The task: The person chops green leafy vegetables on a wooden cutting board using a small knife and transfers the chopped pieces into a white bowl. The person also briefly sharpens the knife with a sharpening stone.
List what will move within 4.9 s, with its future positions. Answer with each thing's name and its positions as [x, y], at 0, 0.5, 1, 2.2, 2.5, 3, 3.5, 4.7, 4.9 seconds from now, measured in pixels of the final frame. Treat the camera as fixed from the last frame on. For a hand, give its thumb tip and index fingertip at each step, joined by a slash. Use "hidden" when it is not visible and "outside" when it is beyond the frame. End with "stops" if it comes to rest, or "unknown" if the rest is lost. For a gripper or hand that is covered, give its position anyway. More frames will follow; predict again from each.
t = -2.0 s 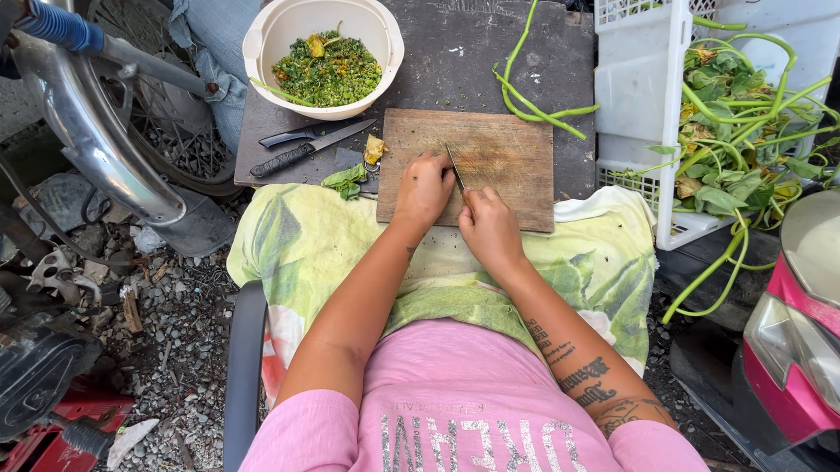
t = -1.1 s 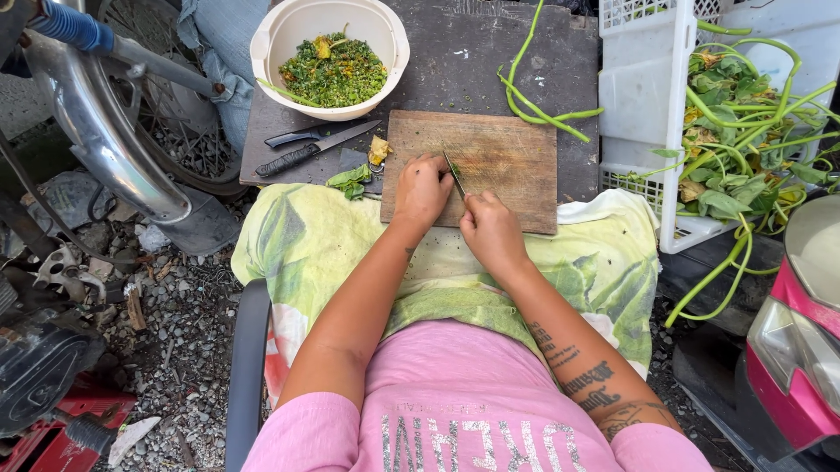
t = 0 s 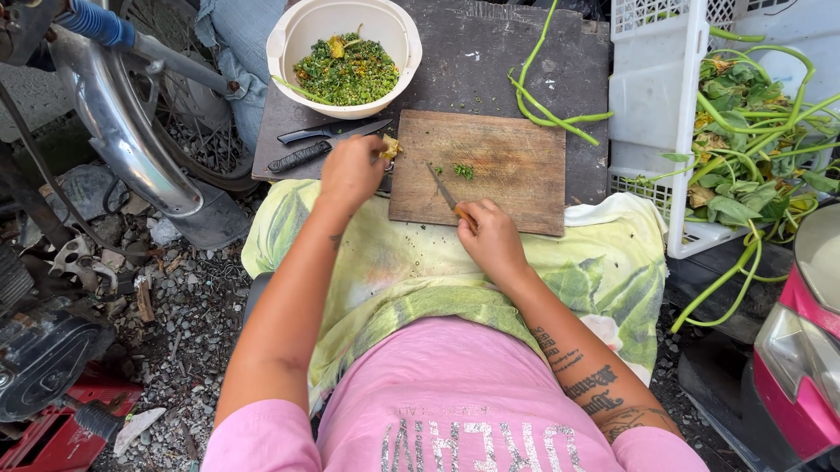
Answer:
small orange-handled knife: [453, 205] [499, 192] [486, 197] [472, 172] [472, 178] [472, 179] [467, 174] [478, 175] [478, 176]
bunch of green leaves: [364, 173] [369, 171] [447, 162] [464, 166] [465, 165] [463, 166] [459, 170] [469, 163] [468, 166]
pile of chopped greens: [463, 170] [492, 162] stops
left hand: [387, 163]/[385, 149] [363, 175]/[360, 171] [445, 168]/[446, 159] [458, 172]/[458, 168] [459, 171]/[458, 167] [453, 173]/[456, 169] [449, 177]/[454, 172] [466, 164]/[464, 155] [463, 170]/[463, 164]
right hand: [463, 221]/[461, 207] [503, 211]/[503, 196] [492, 215]/[491, 201] [479, 192]/[477, 180] [480, 202]/[477, 192] [481, 203]/[478, 190] [477, 199]/[474, 186] [485, 194]/[486, 180] [485, 192]/[485, 179]

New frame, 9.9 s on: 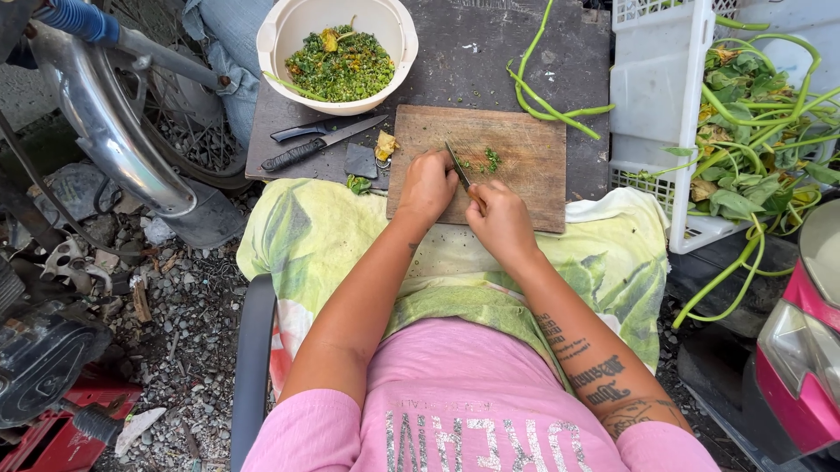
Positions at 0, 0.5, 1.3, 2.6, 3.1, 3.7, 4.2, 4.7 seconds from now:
small green leafy sprig: [358, 185] [358, 185] [359, 186] [458, 168] hidden hidden [455, 161] [452, 163]
left hand: [450, 173]/[449, 168] [439, 171]/[443, 165] [356, 191]/[355, 184] [453, 172]/[454, 165] [451, 170]/[451, 166] [446, 171]/[445, 166] [444, 172]/[447, 168] [445, 174]/[442, 163]

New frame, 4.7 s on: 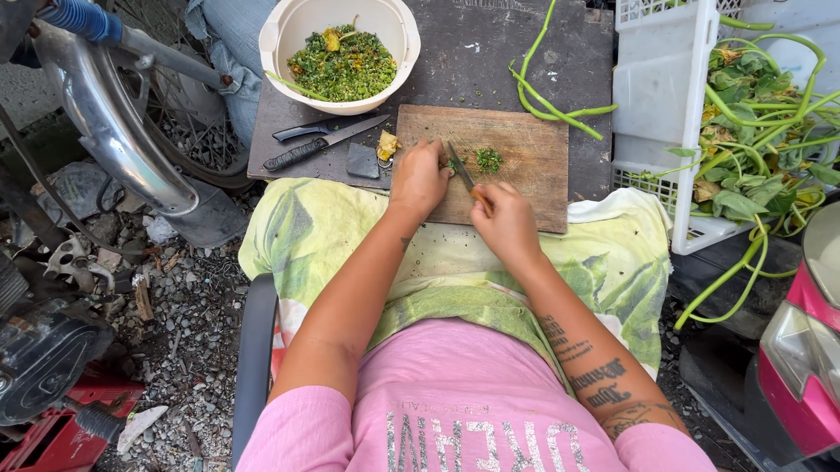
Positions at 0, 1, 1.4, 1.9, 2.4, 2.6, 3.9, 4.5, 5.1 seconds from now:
small orange-handled knife: [470, 184] [471, 177] [462, 167] [464, 174] [510, 179] [497, 181] [467, 176] [466, 177] [492, 184]
pile of chopped greens: [487, 160] [487, 160] [487, 160] [487, 160] [479, 161] [475, 161] [461, 164] [460, 163] [451, 162]
left hand: [446, 173]/[442, 162] [454, 170]/[453, 165] [452, 169]/[453, 165] [449, 169]/[451, 166] [450, 169]/[458, 156] [460, 168]/[467, 148] [450, 172]/[453, 169] [448, 172]/[450, 170] [461, 178]/[440, 153]
right hand: [479, 204]/[479, 190] [478, 201]/[478, 188] [467, 188]/[464, 176] [469, 196]/[467, 187] [517, 199]/[520, 183] [506, 199]/[507, 184] [477, 199]/[476, 189] [473, 200]/[472, 189] [499, 204]/[500, 189]

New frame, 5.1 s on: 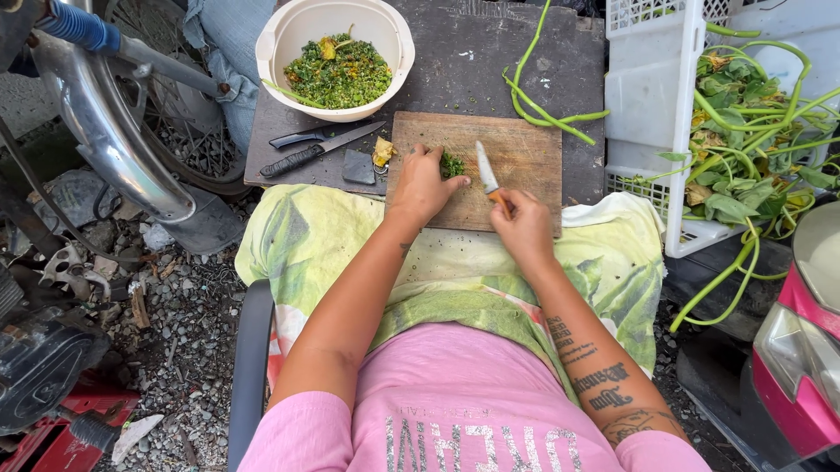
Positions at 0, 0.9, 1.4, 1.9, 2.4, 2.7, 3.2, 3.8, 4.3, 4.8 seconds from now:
small orange-handled knife: [491, 187] [417, 117] [468, 150] [486, 144] [503, 149] [462, 214] [450, 198] [460, 208] [480, 174] [486, 184]
pile of chopped greens: [450, 165] [360, 71] [346, 71] stops
left hand: [460, 181]/[440, 156] [367, 76]/[363, 58] [329, 88]/[334, 72] [361, 98]/[372, 90] [427, 229]/[453, 236] [408, 229]/[439, 228] [406, 229]/[436, 228] [387, 207]/[423, 203] [349, 69]/[341, 36] [341, 80]/[333, 86]
right hand: [498, 207]/[499, 192] [429, 137]/[428, 124] [476, 171]/[476, 156] [499, 157]/[494, 146] [519, 156]/[511, 147] [488, 210]/[472, 206] [471, 197]/[462, 190] [489, 219]/[473, 211] [495, 190]/[490, 174] [501, 196]/[497, 181]

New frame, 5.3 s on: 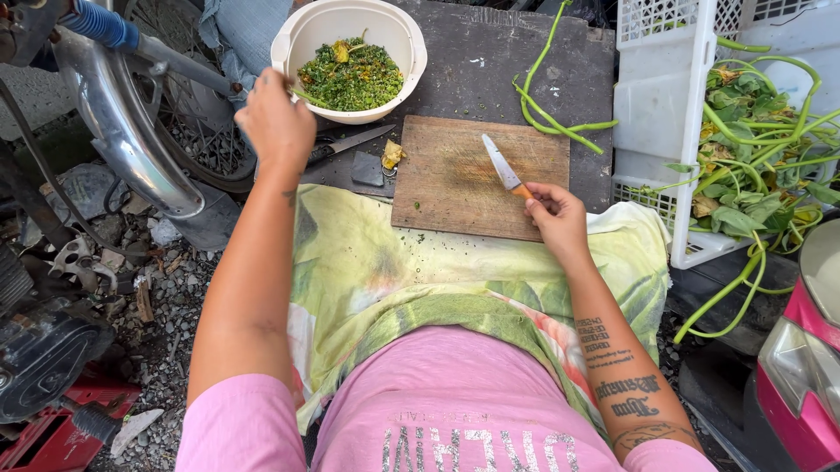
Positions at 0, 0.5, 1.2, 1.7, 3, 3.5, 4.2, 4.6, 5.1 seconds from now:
small orange-handled knife: [513, 182] [519, 188] [495, 194] [481, 217] [496, 204] [489, 220] [484, 229] [479, 238] [512, 212]
long black-handled knife: [335, 147] [335, 156] [415, 210] [441, 208] [456, 228] [456, 228] [440, 214] [461, 223] [456, 230]
left hand: [298, 99]/[290, 81] [317, 178]/[308, 159] [390, 221]/[413, 218] [428, 231]/[431, 220] [440, 247]/[451, 250] [439, 245]/[449, 251] [433, 234]/[432, 233] [445, 246]/[444, 240] [436, 243]/[449, 251]
right hand: [528, 200]/[527, 185] [532, 205]/[532, 190] [506, 210]/[503, 197] [493, 232]/[484, 227] [496, 223]/[495, 212] [493, 234]/[493, 219] [487, 252]/[483, 242] [488, 248]/[481, 243] [511, 230]/[513, 215]

